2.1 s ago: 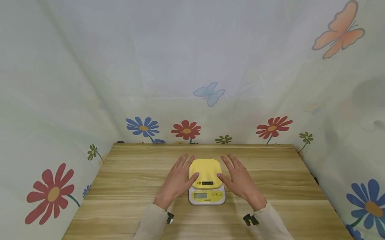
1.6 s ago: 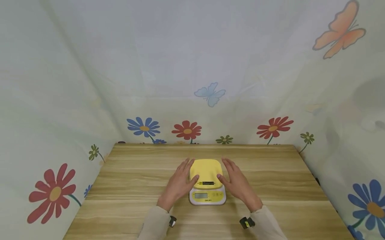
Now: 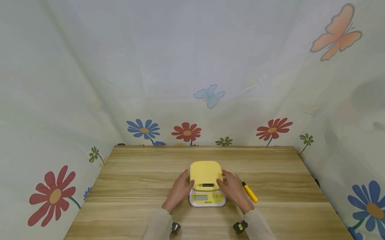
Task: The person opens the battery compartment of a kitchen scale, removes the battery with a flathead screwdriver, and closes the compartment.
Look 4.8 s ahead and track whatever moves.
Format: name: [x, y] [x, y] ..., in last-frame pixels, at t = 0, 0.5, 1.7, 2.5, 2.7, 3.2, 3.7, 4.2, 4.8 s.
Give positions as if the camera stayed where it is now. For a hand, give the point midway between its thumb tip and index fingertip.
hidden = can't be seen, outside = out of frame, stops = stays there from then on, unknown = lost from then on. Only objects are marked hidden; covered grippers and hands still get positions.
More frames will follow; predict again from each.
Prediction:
yellow and white kitchen scale: [207, 183] [207, 184] [207, 182] [206, 175] [206, 173] [206, 167] stops
left hand: [187, 173] [188, 175] [190, 177] [188, 169] [188, 167] [187, 164] [188, 163] [187, 164] [187, 168]
right hand: [215, 173] [216, 175] [217, 174] [217, 167] [217, 165] [217, 162] [217, 162] [217, 164] [217, 167]

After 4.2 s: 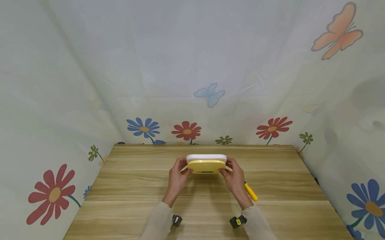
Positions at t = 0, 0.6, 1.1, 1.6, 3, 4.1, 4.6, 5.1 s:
yellow and white kitchen scale: [206, 164] [207, 166] [207, 169] [207, 172] [205, 175] stops
small white battery cover: hidden hidden hidden [199, 168] [197, 174] [199, 178] stops
left hand: [187, 163] [187, 167] [186, 168] [185, 169] [185, 174] [187, 178] [188, 177] [185, 167]
right hand: [217, 163] [217, 166] [218, 168] [218, 171] [216, 174] [217, 179] stops

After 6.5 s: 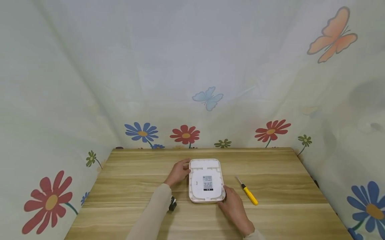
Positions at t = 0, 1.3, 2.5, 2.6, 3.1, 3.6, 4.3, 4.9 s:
small white battery cover: [199, 183] [203, 188] [209, 187] [209, 186] [211, 184] [212, 182] stops
left hand: [187, 164] [183, 173] [183, 182] [183, 182] [184, 183] [185, 185] [183, 181] [180, 178]
right hand: [217, 192] [221, 191] [224, 176] [224, 176] [222, 170] [221, 165] [221, 163] [219, 165]

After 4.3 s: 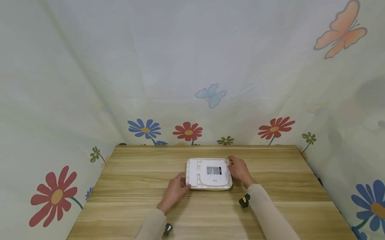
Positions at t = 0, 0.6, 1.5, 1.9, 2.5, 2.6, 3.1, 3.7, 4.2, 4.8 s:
right hand: [224, 160] [222, 163] [210, 174] [207, 176] stops

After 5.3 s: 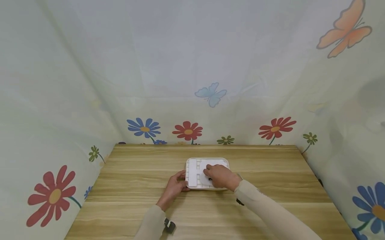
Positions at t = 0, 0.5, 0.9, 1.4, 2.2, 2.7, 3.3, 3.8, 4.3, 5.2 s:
right hand: [206, 175] [207, 175] [207, 175] [208, 174] [213, 171] [219, 167] [228, 164] [233, 160] [237, 157] [240, 154]

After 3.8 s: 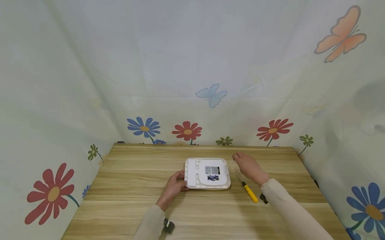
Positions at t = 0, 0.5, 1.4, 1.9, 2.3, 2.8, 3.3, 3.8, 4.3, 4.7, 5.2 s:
right hand: [232, 160] [236, 158] [238, 154] [239, 156] [238, 159] [239, 159] [238, 163] [241, 168] [243, 176] [242, 181] [242, 186]

